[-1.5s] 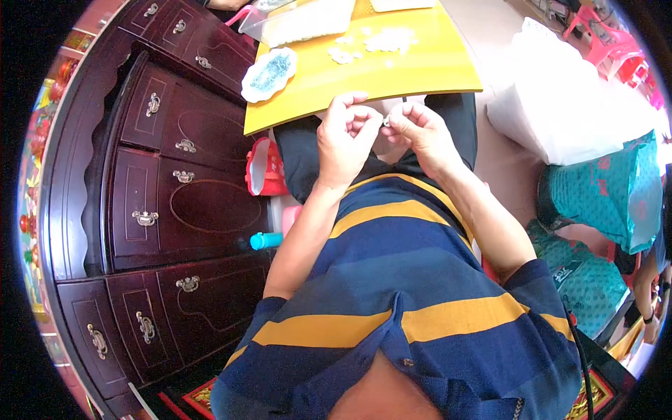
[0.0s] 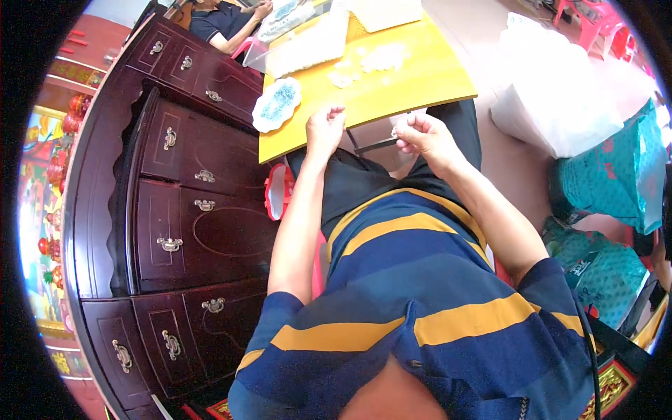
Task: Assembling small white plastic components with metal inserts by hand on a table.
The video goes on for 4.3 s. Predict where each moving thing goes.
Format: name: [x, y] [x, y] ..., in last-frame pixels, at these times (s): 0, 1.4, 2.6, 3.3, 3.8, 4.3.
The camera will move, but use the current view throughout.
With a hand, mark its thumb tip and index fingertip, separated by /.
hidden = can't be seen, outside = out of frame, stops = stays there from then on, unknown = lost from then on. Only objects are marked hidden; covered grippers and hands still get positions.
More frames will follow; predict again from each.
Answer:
small white plastic base piece: [396, 132] [418, 132] [402, 141] [401, 137] [399, 136] [409, 130]
left hand: [346, 116]/[345, 109] [362, 83]/[359, 82] [396, 132]/[395, 127] [395, 128]/[397, 124] [396, 129]/[394, 131] [404, 122]/[401, 123]
right hand: [397, 128]/[399, 131] [421, 128]/[421, 129] [405, 132]/[403, 136] [404, 129]/[402, 133] [404, 134]/[400, 135] [410, 128]/[406, 127]

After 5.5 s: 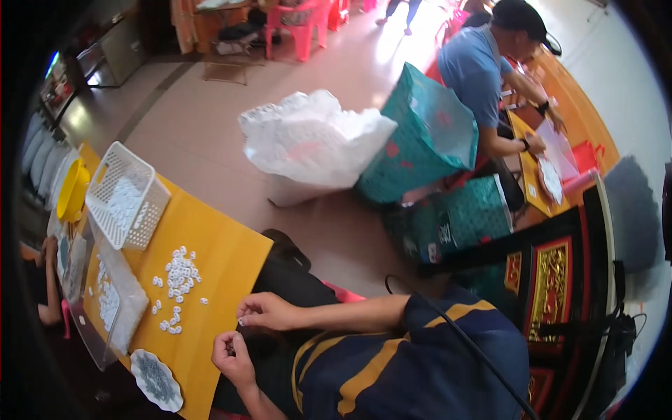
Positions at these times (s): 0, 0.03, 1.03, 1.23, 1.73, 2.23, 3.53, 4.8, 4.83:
small white plastic base piece: [240, 321] [241, 320] [242, 317] [240, 319] [250, 317] [249, 310] [248, 325] stops
right hand: [244, 322]/[243, 319] [244, 321]/[243, 318] [245, 317]/[245, 314] [242, 320]/[243, 317] [253, 315]/[252, 315] [250, 309]/[248, 308] [250, 322]/[247, 320] stops

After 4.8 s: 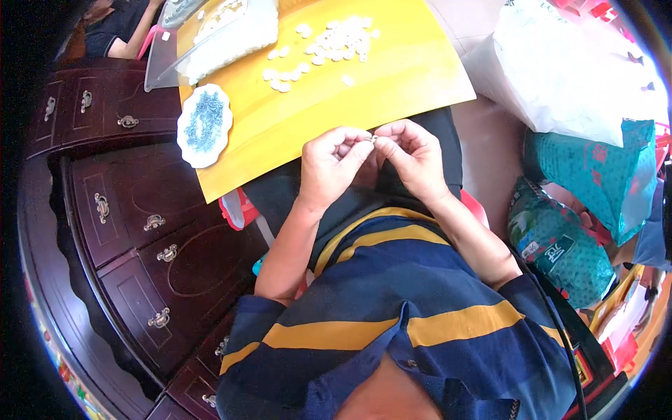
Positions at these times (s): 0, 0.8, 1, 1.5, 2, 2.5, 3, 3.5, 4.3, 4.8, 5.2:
white plastic oval cap: hidden hidden hidden hidden hidden [332, 115] [357, 133] [354, 132] [362, 135] [364, 135] [368, 138]
left hand: [366, 144]/[367, 143] [368, 140]/[369, 145] [369, 140]/[371, 145] [299, 93]/[297, 81] [298, 79]/[294, 78] [333, 116]/[329, 111] [349, 133]/[350, 122] [355, 136]/[353, 123] [360, 140]/[362, 127] stops

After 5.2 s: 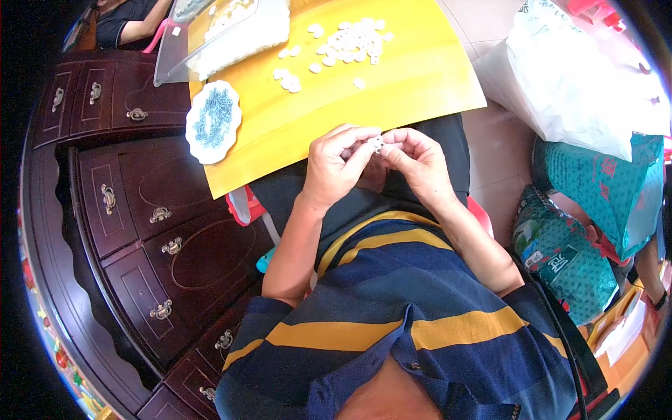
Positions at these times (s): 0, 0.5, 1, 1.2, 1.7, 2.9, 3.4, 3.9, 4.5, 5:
small white plastic base piece: [379, 147] [383, 144] [384, 140] [384, 138] [383, 140] [386, 140] [387, 140] [431, 80] [427, 71] [427, 71]
white plastic oval cap: [376, 142] [380, 140] [382, 139] [383, 137] [382, 139] [385, 139] [387, 140] [431, 80] [427, 71] [427, 71]
left hand: [372, 146]/[376, 133] [376, 148]/[378, 132] [381, 149]/[381, 133] [388, 153]/[384, 132] [381, 145]/[382, 131] [389, 143]/[388, 133] [387, 140]/[388, 131] [332, 95]/[321, 73] [332, 69]/[325, 58] [312, 63]/[312, 59]
right hand: [384, 147]/[381, 143] [388, 144]/[385, 141] [391, 141]/[389, 139] [392, 140]/[389, 139] [395, 140]/[389, 141] [395, 139]/[387, 142] [397, 139]/[390, 141] [439, 73]/[450, 78] [365, 84]/[371, 78] [364, 82]/[371, 80]

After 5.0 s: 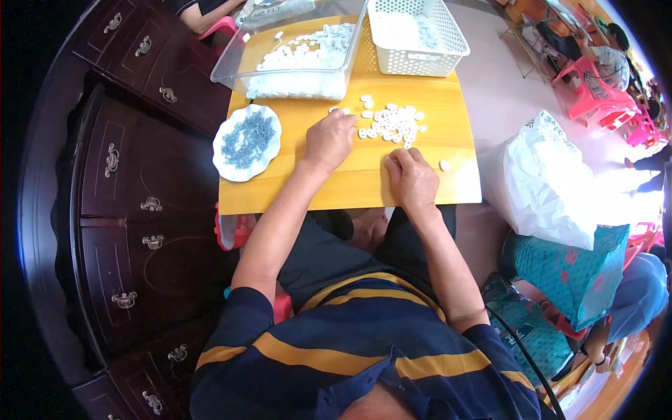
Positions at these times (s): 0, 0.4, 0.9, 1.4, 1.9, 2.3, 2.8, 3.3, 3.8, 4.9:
small white plastic base piece: [395, 171] [399, 180] [405, 194] [397, 209] [398, 208] [399, 207] [397, 209] [409, 204] stops
left hand: [353, 127]/[354, 123] [354, 123]/[349, 123] [358, 189]/[357, 186] [385, 212]/[384, 200] [388, 211]/[387, 200] [388, 211]/[387, 201] [392, 210]/[394, 201] [361, 150]/[362, 136] [360, 143]/[361, 138] [390, 195]/[392, 190]
right hand: [391, 159]/[397, 159] [393, 159]/[400, 159] [411, 196]/[408, 189] [402, 211]/[401, 207] [400, 210]/[397, 206] [399, 211]/[397, 206] [396, 214]/[393, 209] [412, 204]/[410, 199] [407, 204]/[405, 201] [412, 203]/[410, 197]

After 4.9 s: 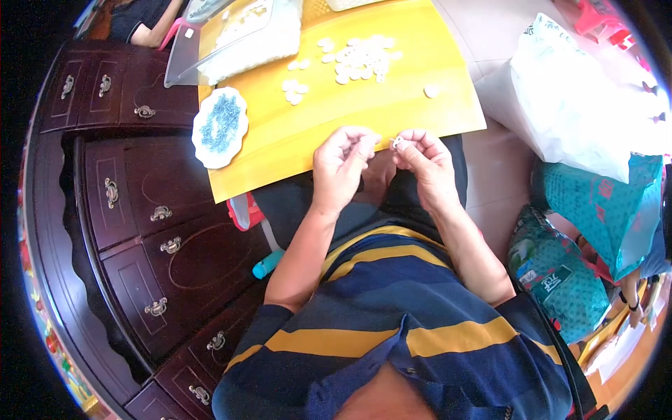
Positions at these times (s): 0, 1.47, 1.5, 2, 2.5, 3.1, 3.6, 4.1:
small white plastic base piece: [396, 143] [392, 148] [392, 147] [385, 149] [383, 151] [383, 156] stops
white plastic oval cap: [372, 142] [378, 142] [378, 142] [382, 147] [382, 149] [382, 155] stops
left hand: [371, 141]/[373, 134] [378, 147]/[377, 136] [378, 147]/[377, 136] [381, 153]/[383, 140] [387, 166]/[388, 140] [387, 158]/[387, 140] [385, 158]/[387, 144] [387, 161]/[384, 148]
right hand: [401, 144]/[399, 138] [395, 149]/[394, 140] [395, 149]/[394, 140] [388, 153]/[387, 146] [391, 148]/[383, 151] [397, 148]/[386, 152] [395, 152]/[386, 156] [393, 152]/[385, 157]

